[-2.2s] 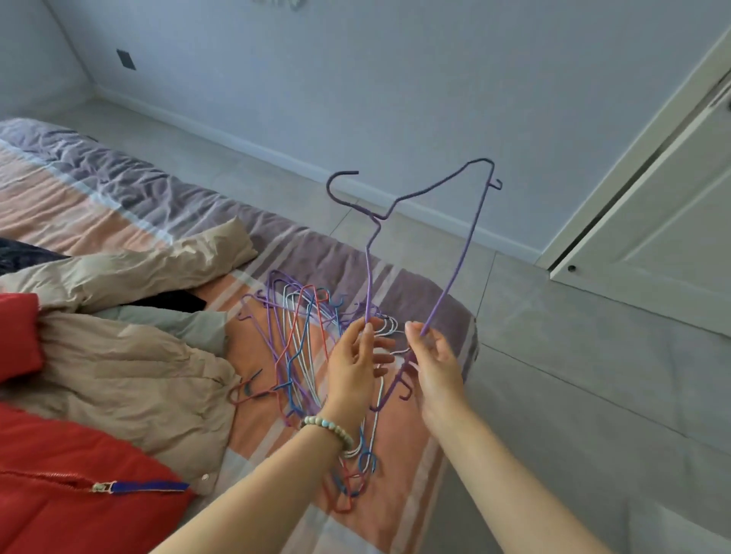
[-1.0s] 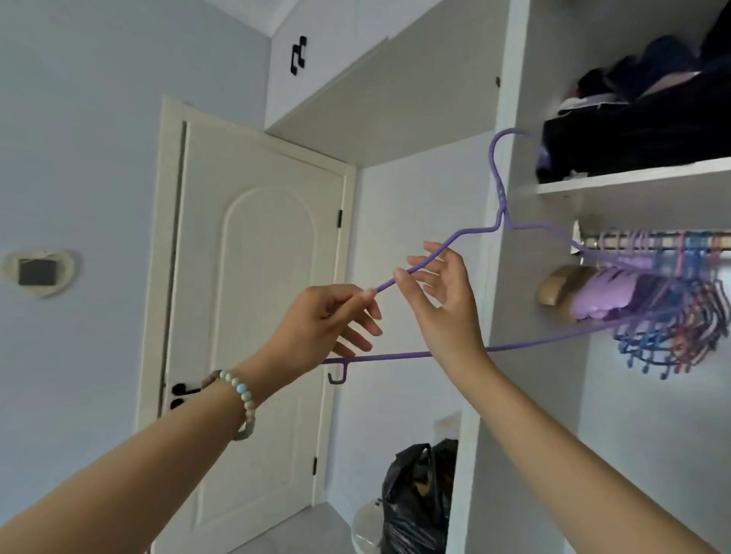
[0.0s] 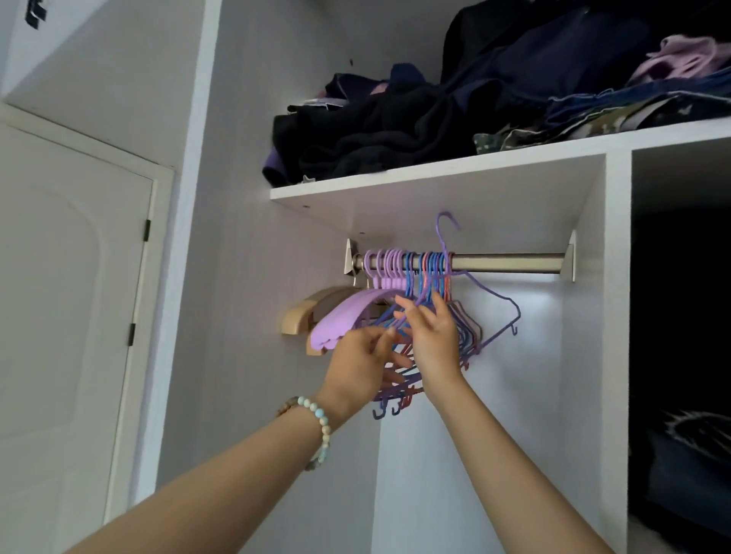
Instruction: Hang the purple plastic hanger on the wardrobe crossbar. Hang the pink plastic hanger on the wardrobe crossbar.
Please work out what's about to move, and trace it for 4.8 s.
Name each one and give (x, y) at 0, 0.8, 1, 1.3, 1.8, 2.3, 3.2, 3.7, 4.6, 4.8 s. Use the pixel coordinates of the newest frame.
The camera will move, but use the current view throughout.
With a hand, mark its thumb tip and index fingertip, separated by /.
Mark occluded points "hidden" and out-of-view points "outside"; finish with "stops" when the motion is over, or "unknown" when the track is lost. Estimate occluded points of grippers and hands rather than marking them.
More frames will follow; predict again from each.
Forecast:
purple plastic hanger: (453, 320) (457, 336) (452, 340) (447, 340) hidden hidden hidden hidden hidden hidden
left hand: (393, 326)/(407, 343) (406, 344)/(414, 348) (394, 341)/(404, 350) (318, 320)/(331, 320) outside unknown
right hand: (406, 306)/(418, 291) (428, 315)/(425, 309) (416, 313)/(428, 307) (374, 294)/(401, 275) outside/(37, 290) unknown

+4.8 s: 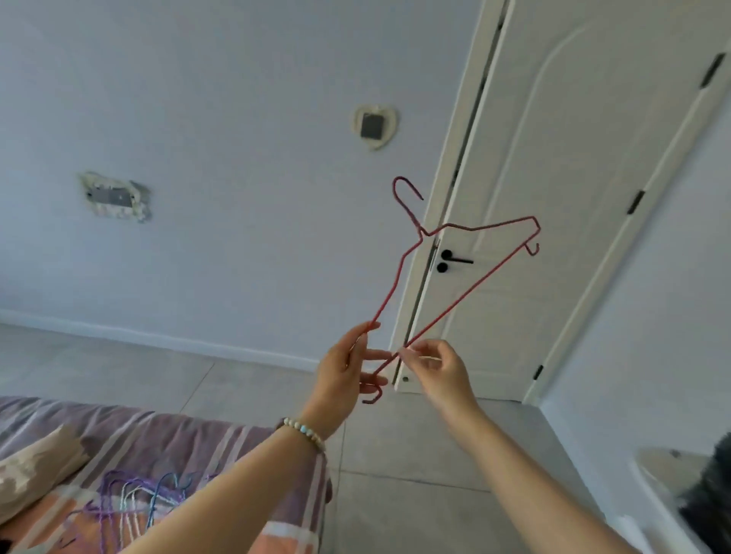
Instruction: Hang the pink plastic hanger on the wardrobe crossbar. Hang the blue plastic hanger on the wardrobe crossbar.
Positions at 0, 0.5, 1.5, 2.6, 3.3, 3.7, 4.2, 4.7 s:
pinkish-red plastic hanger: (440, 274) outside hidden hidden hidden hidden hidden hidden
left hand: (365, 333)/(380, 326) outside unknown
right hand: (399, 345)/(409, 344) outside unknown

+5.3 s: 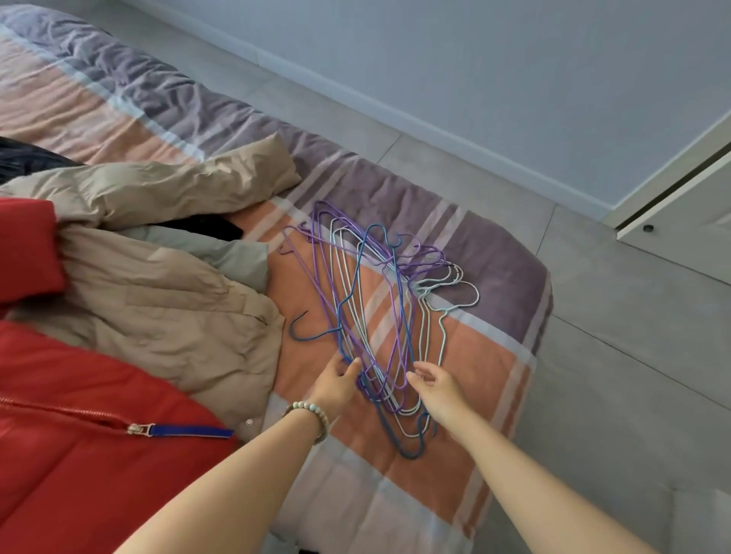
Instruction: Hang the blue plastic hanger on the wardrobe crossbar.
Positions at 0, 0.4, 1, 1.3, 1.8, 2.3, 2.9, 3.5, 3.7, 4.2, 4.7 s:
blue plastic hanger: (383, 331) (383, 331) (380, 349) (412, 322) outside hidden hidden hidden hidden hidden hidden
left hand: (358, 360)/(346, 354) (365, 362)/(353, 355) (365, 384)/(352, 381) (392, 352)/(395, 348) outside unknown
right hand: (407, 374)/(412, 364) (392, 375)/(400, 366) (411, 376)/(403, 379) (443, 352)/(429, 353) outside unknown

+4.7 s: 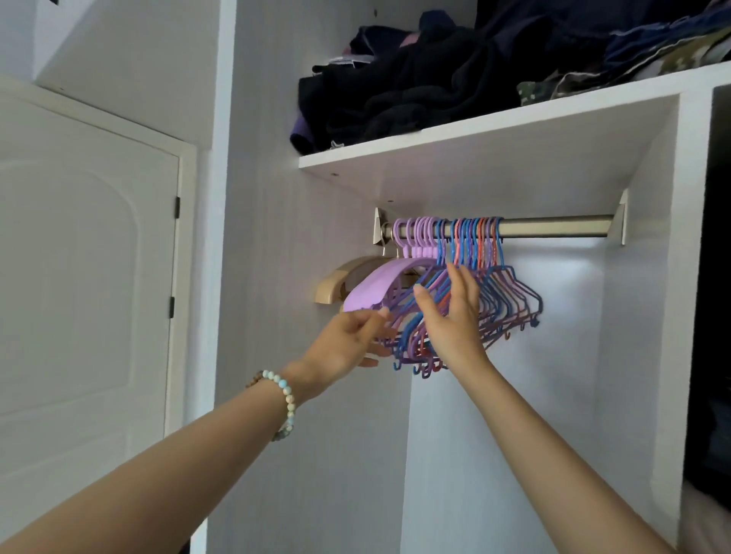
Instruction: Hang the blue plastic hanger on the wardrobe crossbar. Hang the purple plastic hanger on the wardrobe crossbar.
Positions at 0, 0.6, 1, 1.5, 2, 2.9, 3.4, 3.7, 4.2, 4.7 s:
purple plastic hanger: hidden hidden hidden hidden hidden hidden outside outside (164, 350) (477, 311)
left hand: (386, 305)/(397, 317) outside unknown
right hand: (417, 286)/(448, 260) outside unknown

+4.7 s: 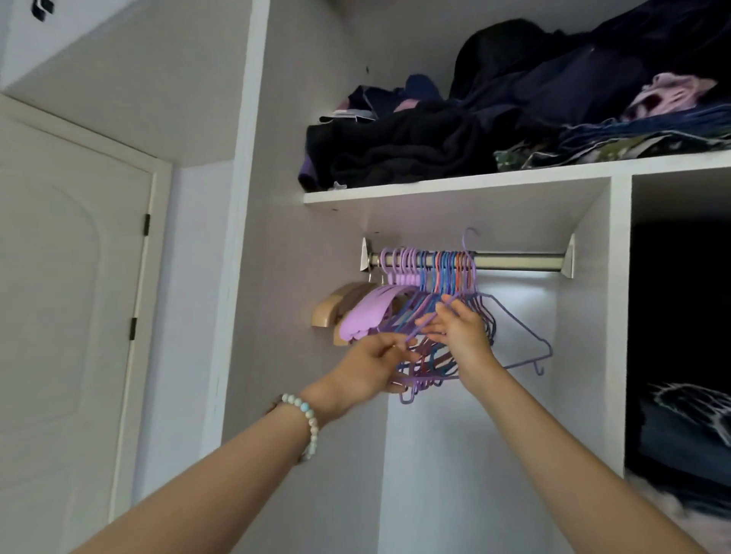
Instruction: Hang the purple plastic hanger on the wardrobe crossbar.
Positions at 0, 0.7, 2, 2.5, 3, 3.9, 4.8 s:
left hand: (403, 343)/(417, 347) (433, 347)/(440, 341) unknown
right hand: (438, 304)/(430, 298) (463, 306)/(454, 312) outside unknown

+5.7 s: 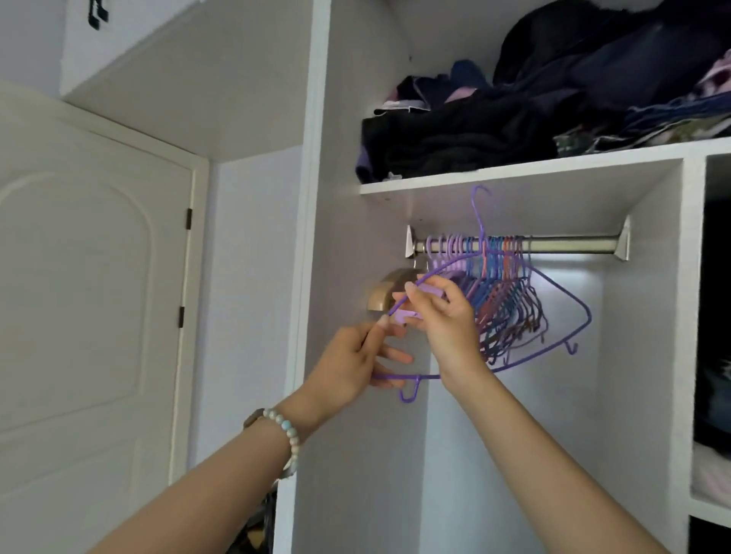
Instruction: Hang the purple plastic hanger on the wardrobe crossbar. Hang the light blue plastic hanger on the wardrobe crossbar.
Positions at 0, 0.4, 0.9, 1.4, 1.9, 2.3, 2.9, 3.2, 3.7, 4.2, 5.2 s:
purple plastic hanger: (485, 314) (548, 303) (545, 311) (538, 320) hidden hidden hidden hidden hidden hidden hidden
left hand: (386, 318)/(404, 335) (484, 312)/(497, 321) (514, 324)/(518, 332) (477, 336)/(485, 339) (189, 346)/(193, 334) outside unknown
right hand: (408, 286)/(415, 280) (502, 281)/(501, 274) (520, 293)/(512, 291) (499, 296)/(519, 279) (265, 321)/(291, 292) outside unknown

